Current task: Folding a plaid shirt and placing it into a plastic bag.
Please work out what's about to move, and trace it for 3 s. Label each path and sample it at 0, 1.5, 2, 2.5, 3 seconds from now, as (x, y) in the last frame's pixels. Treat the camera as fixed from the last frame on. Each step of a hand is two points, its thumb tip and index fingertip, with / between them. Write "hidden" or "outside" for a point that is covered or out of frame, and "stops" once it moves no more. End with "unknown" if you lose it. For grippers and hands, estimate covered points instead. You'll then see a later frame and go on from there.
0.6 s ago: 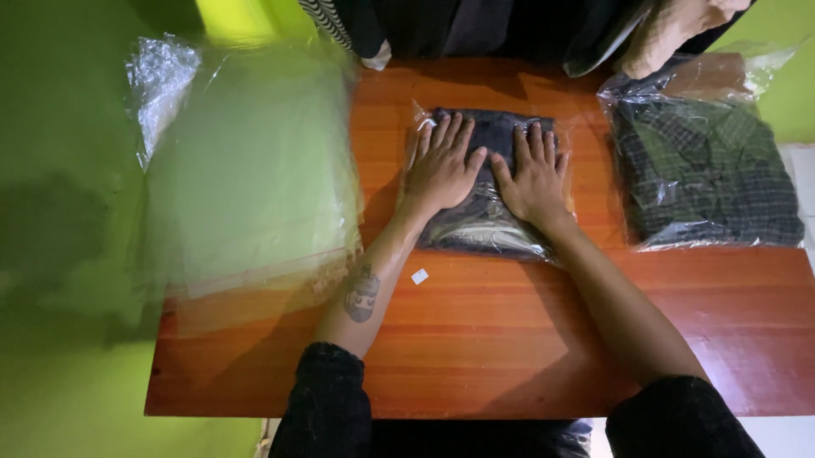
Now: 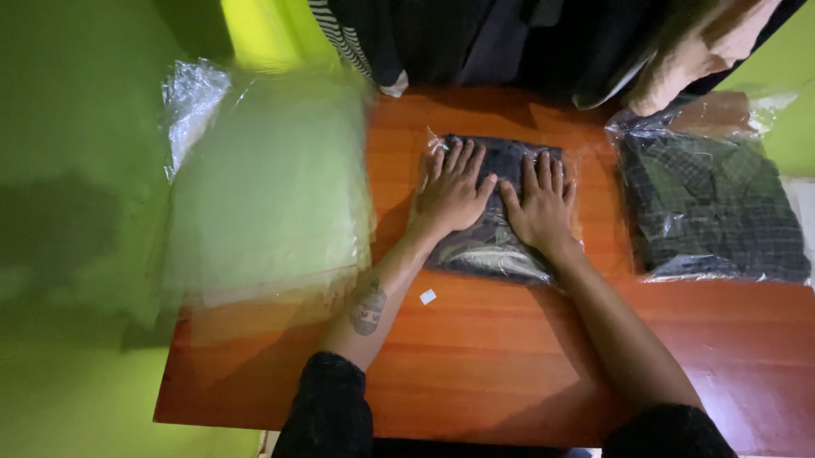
left hand: (491, 175)/(476, 143) (470, 173)/(458, 136) stops

